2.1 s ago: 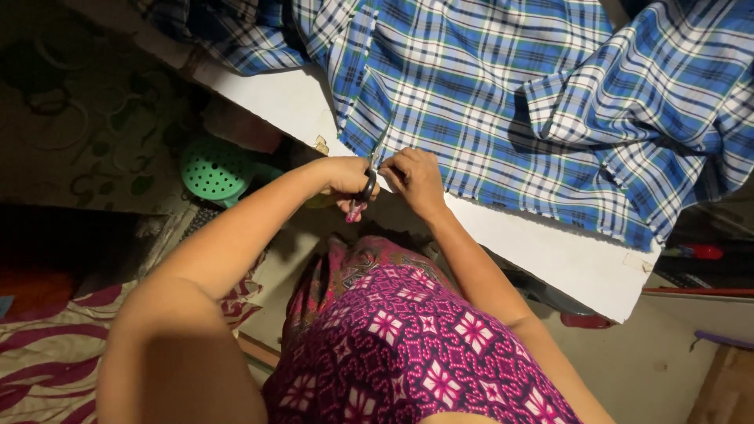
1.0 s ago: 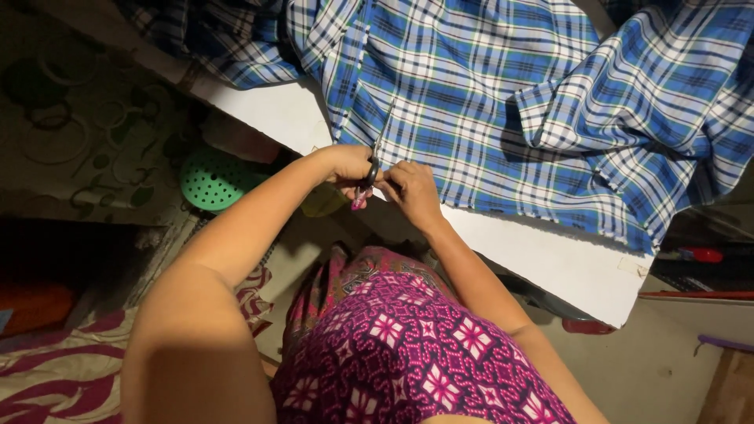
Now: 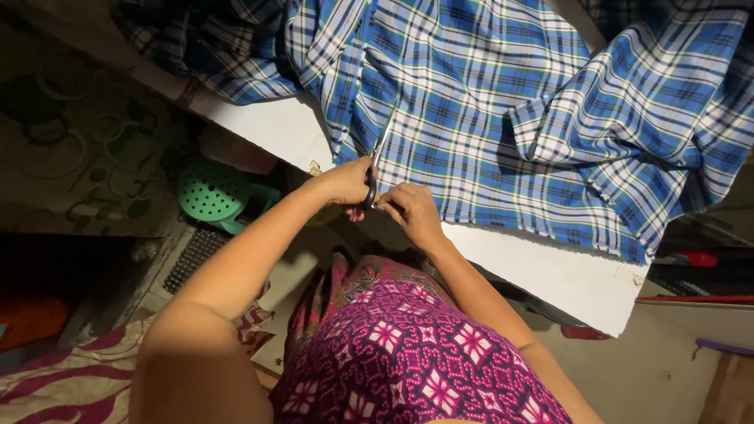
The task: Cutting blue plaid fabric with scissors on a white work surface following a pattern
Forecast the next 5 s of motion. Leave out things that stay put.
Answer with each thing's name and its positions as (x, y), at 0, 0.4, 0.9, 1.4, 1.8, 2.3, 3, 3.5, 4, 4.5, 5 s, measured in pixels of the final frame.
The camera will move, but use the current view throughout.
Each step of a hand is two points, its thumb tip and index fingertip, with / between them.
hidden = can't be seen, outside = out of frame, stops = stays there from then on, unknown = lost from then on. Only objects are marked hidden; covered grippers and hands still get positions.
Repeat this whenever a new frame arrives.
black-handled scissors: (376, 159) (379, 148) (385, 142) (383, 140) (386, 126) (389, 106) (394, 94) (346, 125) (291, 6) outside (216, 208)
blue plaid fabric: (483, 115) (487, 113) (485, 115) (485, 114) (487, 116) (489, 111) (490, 107) (496, 81) (500, 60) (514, 49) (454, 135)
left hand: (384, 210)/(375, 185) (385, 198)/(372, 170) (392, 195)/(383, 172) (393, 188)/(386, 171) (394, 177)/(387, 160) (392, 149)/(386, 127) (388, 134)/(385, 115) (316, 160)/(330, 138) (307, 37)/(291, 7) outside (272, 208)/(258, 141)
right hand: (377, 206)/(382, 204) (378, 208)/(384, 206) (377, 212)/(384, 211) (376, 214)/(382, 213) (377, 215)/(382, 215) (376, 218)/(381, 217) (377, 218)/(382, 217) (484, 182)/(493, 164) (647, 142)/(642, 137) unknown

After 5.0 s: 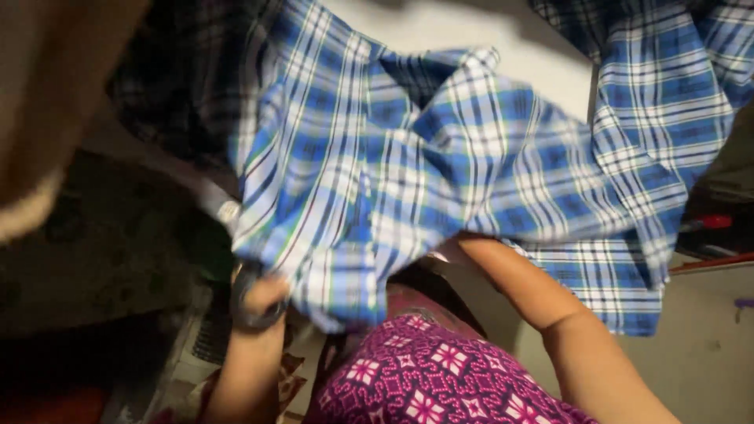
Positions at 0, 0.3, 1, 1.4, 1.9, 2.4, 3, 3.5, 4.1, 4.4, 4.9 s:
black-handled scissors: (245, 289) (236, 236) (217, 200) (236, 231) (253, 108) (358, 22) (255, 53) (237, 53) outside (328, 14) (316, 41)
blue plaid fabric: (448, 171) (455, 128) (448, 90) (452, 146) (452, 146) (444, 144) (457, 147) (449, 152) (460, 147) (457, 164) (454, 151)
left hand: (296, 278)/(271, 216) (332, 259)/(277, 220) (279, 202)/(239, 193) (288, 265)/(261, 237) (278, 147)/(268, 106) (352, 65)/(348, 36) (266, 80)/(245, 43) (257, 107)/(239, 69) (366, 39)/(345, 9) (248, 50)/(214, 34) (169, 63)/(146, 60)
right hand: (414, 231)/(418, 219) (447, 192)/(448, 178) (542, 259)/(540, 236) (565, 339)/(566, 308) (591, 107)/(581, 100) (498, 33)/(500, 30) (674, 132)/(712, 109) (438, 80)/(452, 75) (412, 21)/outside (506, 91)/(506, 72) outside

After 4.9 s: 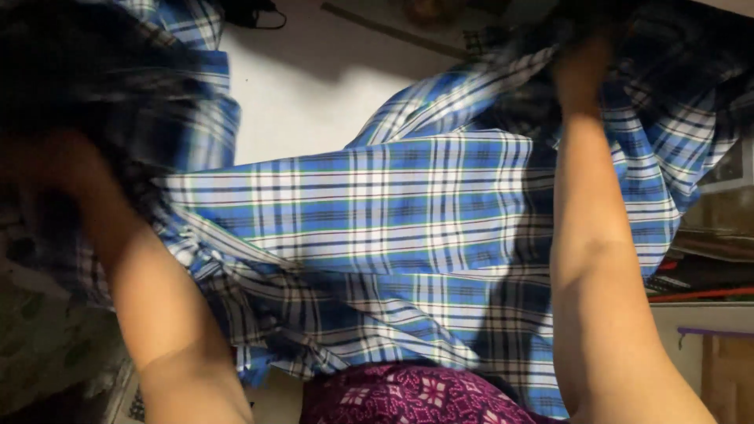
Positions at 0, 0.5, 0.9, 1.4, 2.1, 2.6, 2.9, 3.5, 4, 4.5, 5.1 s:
black-handled scissors: (214, 149) (201, 180) (198, 101) (284, 261) (230, 244) (285, 410) (340, 420) outside outside (377, 405) (379, 408)
blue plaid fabric: (395, 241) (390, 249) (393, 208) (387, 233) (382, 263) (395, 286) (416, 299) (433, 320) (437, 322) stops
left hand: (50, 140)/(17, 139) (218, 207)/(208, 188) (244, 134)/(199, 96) (297, 287)/(281, 268) (267, 273)/(235, 243) outside/(312, 380) outside/(342, 411) outside outside outside/(373, 407) outside
right hand: (527, 68)/(546, 44) (461, 183)/(455, 172) (450, 59)/(463, 44) (457, 260)/(471, 218) (403, 365)/(409, 348) (389, 390)/(397, 372) (398, 379)/(400, 375) (411, 384)/(408, 377) (413, 387)/(408, 379) (410, 395)/(404, 387) (411, 397)/(404, 390)

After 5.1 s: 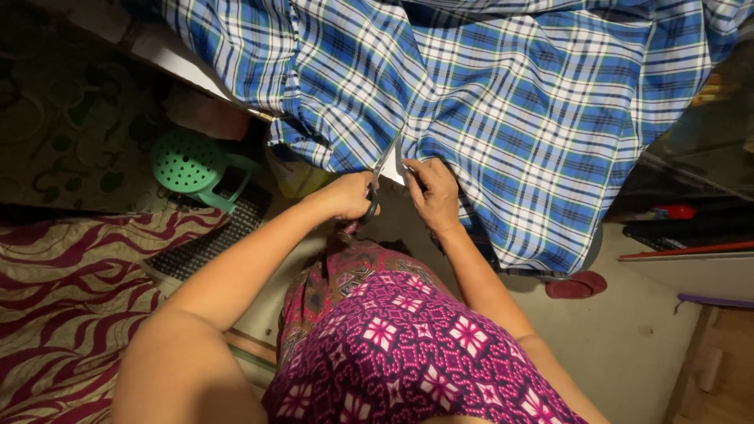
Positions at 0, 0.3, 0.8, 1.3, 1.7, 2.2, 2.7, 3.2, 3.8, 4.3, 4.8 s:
black-handled scissors: (378, 171) (383, 163) (384, 158) (387, 154) (399, 138) (399, 127) (399, 126) (381, 135) (322, 82) (239, 101) (228, 111)
blue plaid fabric: (448, 94) (453, 92) (457, 89) (458, 89) (459, 86) (461, 86) (461, 86) (466, 82) (449, 81) (419, 74) (404, 57)
left hand: (391, 222)/(371, 201) (401, 213)/(379, 195) (404, 213)/(380, 192) (400, 210)/(380, 190) (408, 197)/(387, 185) (401, 170)/(391, 171) (401, 166)/(393, 166) (371, 170)/(364, 164) (298, 110)/(307, 89) (225, 138)/(230, 105) (217, 145)/(221, 108)
right hand: (409, 172)/(404, 161) (408, 173)/(403, 162) (408, 176)/(403, 164) (408, 177)/(403, 165) (407, 177)/(402, 165) (405, 179)/(401, 168) (404, 179)/(400, 167) (406, 188)/(406, 171) (522, 139)/(529, 138) (473, 231)/(475, 215) outside

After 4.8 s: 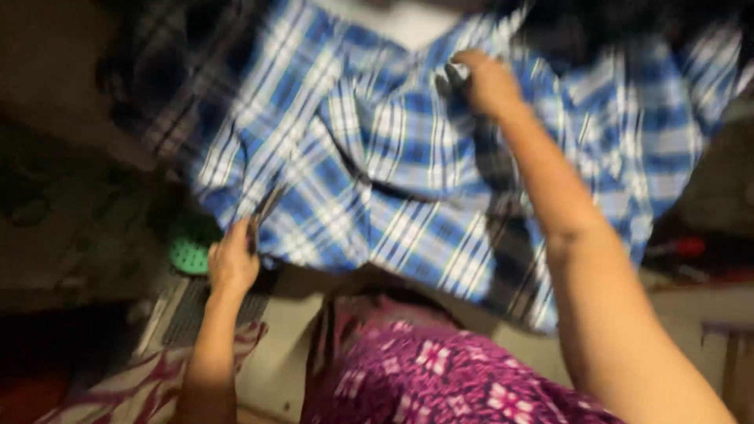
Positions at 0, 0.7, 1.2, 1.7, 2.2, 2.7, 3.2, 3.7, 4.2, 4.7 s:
black-handled scissors: (257, 220) (239, 188) (322, 94) (252, 74) (185, 188) (369, 127) (343, 105) (356, 173) (362, 241) (356, 337)
blue plaid fabric: (418, 159) (438, 120) (433, 139) (440, 129) (436, 118) (447, 130) (448, 150) (438, 185) (466, 217) (475, 236)
left hand: (248, 253)/(251, 219) (255, 222)/(241, 192) (304, 130)/(311, 100) (281, 100)/(263, 79) (213, 193)/(194, 185) (368, 157)/(362, 129) (374, 147)/(357, 105) (362, 213)/(349, 181) (377, 287)/(364, 243) (356, 389)/(353, 342)
right hand: (466, 88)/(453, 64) outside outside (422, 80)/(414, 44) outside (433, 121)/(436, 83) (454, 147)/(462, 115) (457, 212)/(472, 179) (400, 306)/(411, 286) (416, 327)/(422, 320)

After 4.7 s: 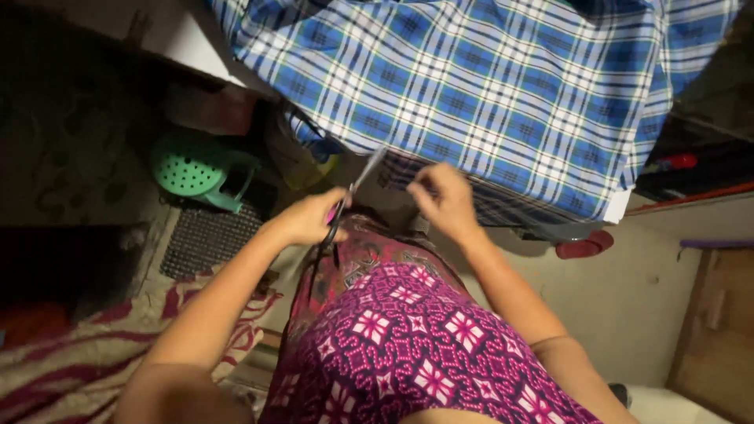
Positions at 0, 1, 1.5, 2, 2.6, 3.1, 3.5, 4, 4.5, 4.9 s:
black-handled scissors: (350, 194) (364, 203) (381, 183) (387, 185) (394, 172) (397, 164) (399, 151) (408, 133) (411, 119) (414, 104)
left hand: (349, 239)/(347, 202) (367, 246)/(361, 207) (391, 224)/(378, 192) (399, 225)/(383, 199) (407, 216)/(388, 192) (413, 206)/(393, 189) (414, 197)/(398, 183) (424, 185)/(404, 173) (423, 167)/(409, 159) (424, 148)/(412, 138)
right hand: (410, 187)/(416, 182) (399, 166)/(397, 167) (405, 176)/(399, 182) (405, 178)/(400, 184) (405, 181)/(401, 187) (407, 181)/(401, 187) (405, 185)/(400, 188) (408, 189)/(404, 192) (409, 194)/(400, 196) (410, 196)/(402, 199)

